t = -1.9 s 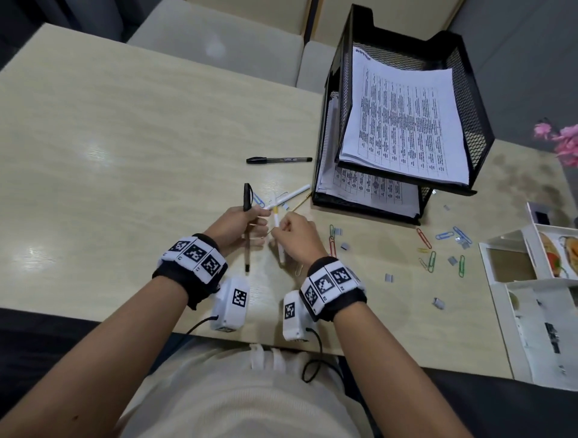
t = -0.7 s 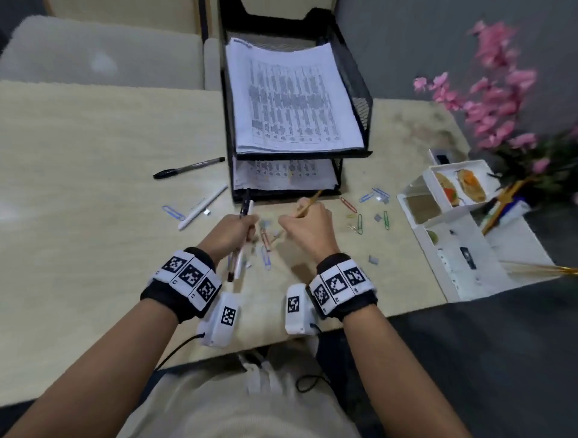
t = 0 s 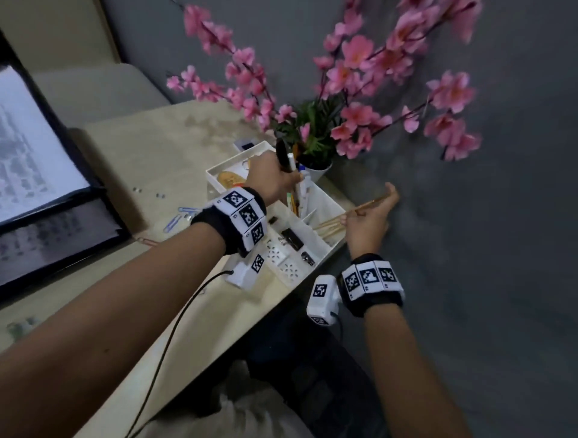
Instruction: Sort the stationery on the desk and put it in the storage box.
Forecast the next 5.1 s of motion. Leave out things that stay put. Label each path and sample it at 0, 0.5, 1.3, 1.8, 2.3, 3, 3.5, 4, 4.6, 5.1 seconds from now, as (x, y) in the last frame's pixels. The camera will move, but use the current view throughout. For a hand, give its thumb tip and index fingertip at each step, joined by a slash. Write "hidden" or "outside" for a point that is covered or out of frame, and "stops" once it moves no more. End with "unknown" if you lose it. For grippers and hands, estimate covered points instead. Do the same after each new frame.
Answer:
black ballpoint pen: (286, 167) (281, 186) hidden hidden hidden hidden hidden hidden hidden hidden
white marker with yellow end: (294, 176) (286, 186) hidden hidden hidden hidden hidden hidden hidden hidden
thin wooden paintbrush: (354, 211) (327, 226) hidden hidden hidden hidden hidden hidden hidden hidden
white pen: outside outside outside outside outside outside outside (122, 239) (290, 181) hidden
black ballpoint pen: outside outside outside outside outside outside outside (185, 236) (307, 183) hidden
left hand: (300, 173)/(290, 183) (302, 207)/(293, 205) (299, 203)/(286, 199) (113, 258)/(113, 268) outside outside outside (133, 237)/(131, 256) (289, 175)/(292, 149) (286, 198)/(292, 157)
right hand: (352, 215)/(380, 184) (349, 185)/(354, 173) (314, 184)/(309, 179) (110, 215)/(98, 218) outside outside outside (182, 237)/(184, 187) (313, 173)/(317, 149) (313, 187)/(314, 159)

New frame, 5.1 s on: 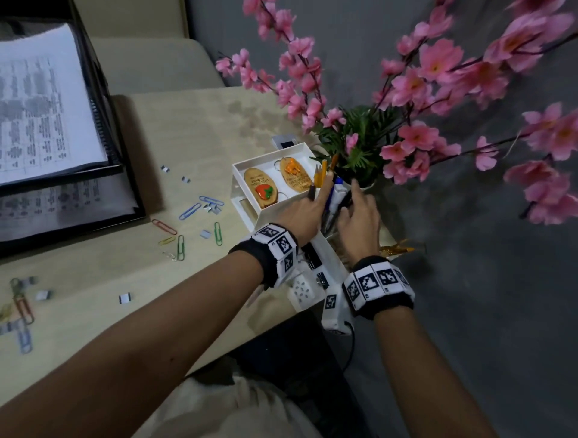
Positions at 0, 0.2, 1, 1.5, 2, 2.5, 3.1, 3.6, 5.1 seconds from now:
bunch of staple pieces: hidden hidden hidden hidden (141, 248) (133, 250) (128, 247) (125, 244) (25, 271)
left hand: (313, 212)/(330, 168) (282, 195)/(289, 169) (97, 247)/(103, 246) (125, 242)/(135, 240) (140, 229)/(147, 237) (138, 234)/(141, 237) (153, 230)/(146, 239) (128, 225)/(131, 232) (40, 245)/(23, 262)
right hand: (346, 207)/(355, 175) (326, 190)/(330, 162) (199, 259)/(192, 263) (212, 239)/(204, 239) (200, 199)/(193, 196) (214, 214)/(207, 214) (216, 242)/(206, 244) (185, 166)/(181, 165) (152, 235)/(147, 237)

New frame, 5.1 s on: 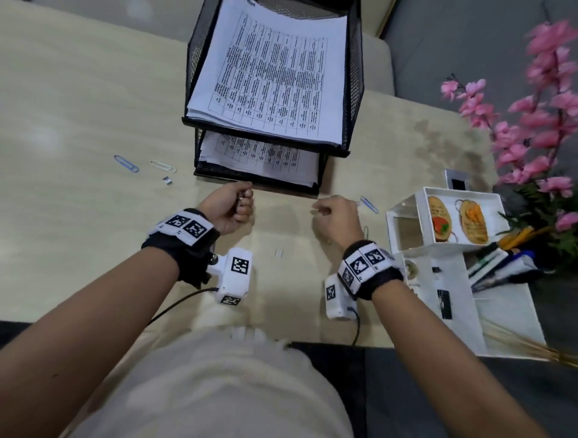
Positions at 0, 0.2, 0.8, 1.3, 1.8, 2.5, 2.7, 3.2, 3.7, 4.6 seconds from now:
bunch of staple pieces: (239, 199) (222, 204) (195, 213) (142, 198) (132, 198) (141, 202) (139, 203) (144, 206) (141, 208) (146, 211)
left hand: (252, 184)/(245, 193) (234, 192)/(228, 200) (205, 194)/(213, 202) (153, 185)/(139, 191) (144, 179)/(135, 186) (153, 184)/(142, 190) (152, 184)/(140, 191) (156, 187)/(148, 194) (151, 191)/(141, 199) (153, 191)/(152, 200)
right hand: (321, 213)/(313, 212) (282, 244)/(274, 240) (206, 209)/(201, 204) (235, 215)/(229, 216) (230, 207)/(228, 207) (234, 211)/(227, 210) (210, 209)/(202, 205) (188, 201)/(183, 198) (208, 237)/(202, 229) (184, 203)/(181, 198)

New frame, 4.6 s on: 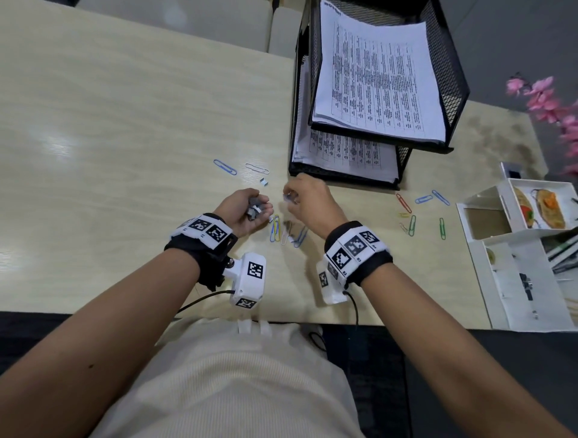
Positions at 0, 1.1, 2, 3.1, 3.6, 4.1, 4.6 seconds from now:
bunch of staple pieces: (255, 210) (223, 208) (273, 201) (545, 318) hidden hidden hidden
green paper clip: (443, 228) (443, 228) (443, 228) (443, 228) (443, 228) (428, 216) hidden
left hand: (257, 192)/(264, 200) (229, 189)/(227, 196) (278, 183)/(277, 188) (555, 296)/(555, 313) (453, 208)/(469, 216) (381, 176)/(408, 180) (373, 188)/(385, 188)
right hand: (293, 201)/(287, 197) (274, 217)/(266, 212) (318, 202)/(307, 203) (545, 319)/(532, 311) (491, 229)/(480, 234) (439, 218)/(432, 221) (447, 211)/(446, 206)

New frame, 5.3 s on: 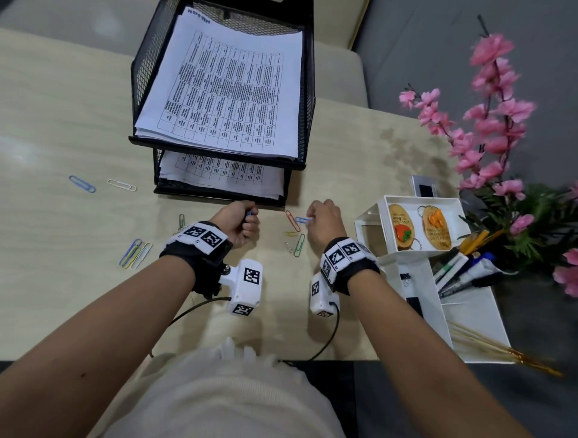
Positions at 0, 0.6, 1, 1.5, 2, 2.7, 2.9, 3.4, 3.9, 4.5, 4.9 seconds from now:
blue paper clip: (304, 219) (292, 221) (258, 229) hidden hidden hidden hidden hidden hidden hidden hidden
red paper clip: (293, 220) (288, 222) (253, 236) hidden hidden hidden hidden hidden hidden hidden hidden
green paper clip: (299, 245) (299, 245) (299, 245) (293, 226) (275, 223) hidden hidden hidden hidden hidden hidden
red paper clip: (181, 239) (181, 239) (181, 239) (181, 239) (181, 239) (181, 239) (181, 239) (178, 237) (169, 237) hidden hidden
left hand: (254, 206)/(251, 211) (242, 211)/(250, 216) (250, 208)/(264, 222) (230, 211)/(239, 231) (226, 218)/(245, 231) (191, 216)/(190, 229) (145, 210)/(147, 216) (103, 203)/(104, 205) (119, 206)/(119, 211) (104, 203)/(92, 216) (104, 201)/(96, 216)
right hand: (314, 224)/(308, 218) (297, 224)/(299, 224) (277, 215)/(283, 217) (306, 232)/(299, 233) (283, 231)/(279, 230) (277, 248)/(270, 252) (218, 242)/(207, 242) (191, 241)/(191, 240) (182, 243)/(171, 243) (187, 227)/(183, 228) (174, 241)/(177, 238)

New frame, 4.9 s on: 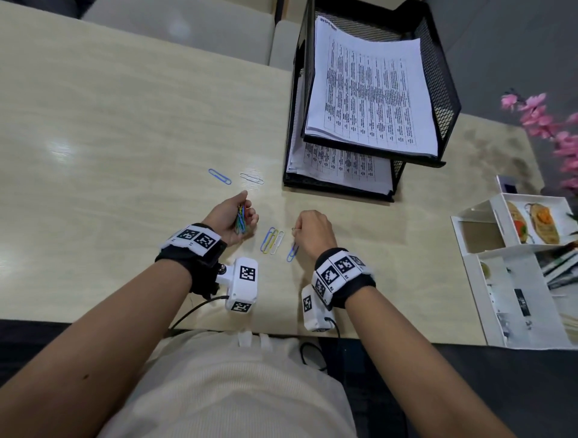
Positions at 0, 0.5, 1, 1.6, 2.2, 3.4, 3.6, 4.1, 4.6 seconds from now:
blue paper clip: (293, 252) (293, 252) (286, 250) (223, 236) hidden hidden hidden hidden hidden
blue paper clip: (267, 239) (267, 239) (267, 239) (264, 241) (250, 233) hidden hidden hidden hidden
yellow paper clip: (273, 240) (273, 240) (273, 240) (266, 245) (248, 235) hidden hidden hidden hidden
white paper clip: (251, 178) (251, 178) (251, 178) (251, 178) (251, 178) hidden hidden (410, 266) hidden
blue paper clip: (219, 176) (219, 176) (219, 176) (219, 176) (219, 176) (215, 173) (224, 193) (407, 265) hidden
left hand: (245, 192)/(247, 205) (249, 200)/(254, 209) (233, 202)/(232, 215) (225, 213)/(229, 220) (247, 208)/(256, 218) (188, 199)/(187, 211) (201, 203)/(199, 215) (369, 230)/(374, 241) (498, 271)/(516, 274)
right hand: (300, 230)/(299, 228) (271, 204)/(272, 202) (295, 250)/(289, 250) (273, 234)/(266, 235) (284, 206)/(283, 207) (218, 173)/(225, 175) (224, 191)/(237, 192) (405, 268)/(401, 275) (526, 302)/(512, 299)

